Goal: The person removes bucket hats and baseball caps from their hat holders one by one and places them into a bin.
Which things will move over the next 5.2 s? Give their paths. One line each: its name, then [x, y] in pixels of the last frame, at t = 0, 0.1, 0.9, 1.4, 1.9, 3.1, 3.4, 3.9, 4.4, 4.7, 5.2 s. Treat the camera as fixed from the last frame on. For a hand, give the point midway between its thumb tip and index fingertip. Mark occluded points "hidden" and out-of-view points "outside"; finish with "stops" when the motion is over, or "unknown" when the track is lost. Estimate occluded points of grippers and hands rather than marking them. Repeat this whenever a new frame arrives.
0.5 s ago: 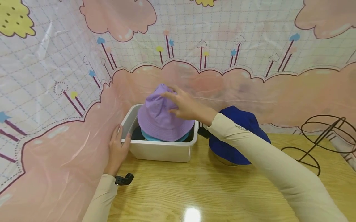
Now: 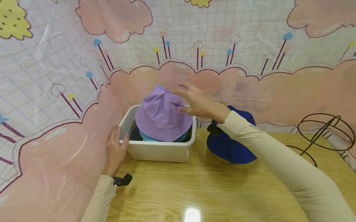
dark blue bucket hat: [231, 141] [231, 141] [231, 141] [231, 141] [237, 136] [243, 135] [240, 136] [240, 129] [236, 118] [237, 115] [243, 120]
right hand: [172, 103] [175, 103] [199, 108] [210, 113] [221, 115] [231, 114] [233, 109] [236, 98] [237, 86] [241, 82] [248, 85]

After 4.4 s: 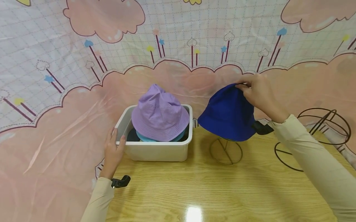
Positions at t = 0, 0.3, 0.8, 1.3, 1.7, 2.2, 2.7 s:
dark blue bucket hat: [229, 113] [231, 111] [237, 116] [240, 123] [244, 121] [249, 109] hidden
right hand: [232, 84] [236, 79] [243, 81] [247, 88] [255, 84] [257, 66] unknown

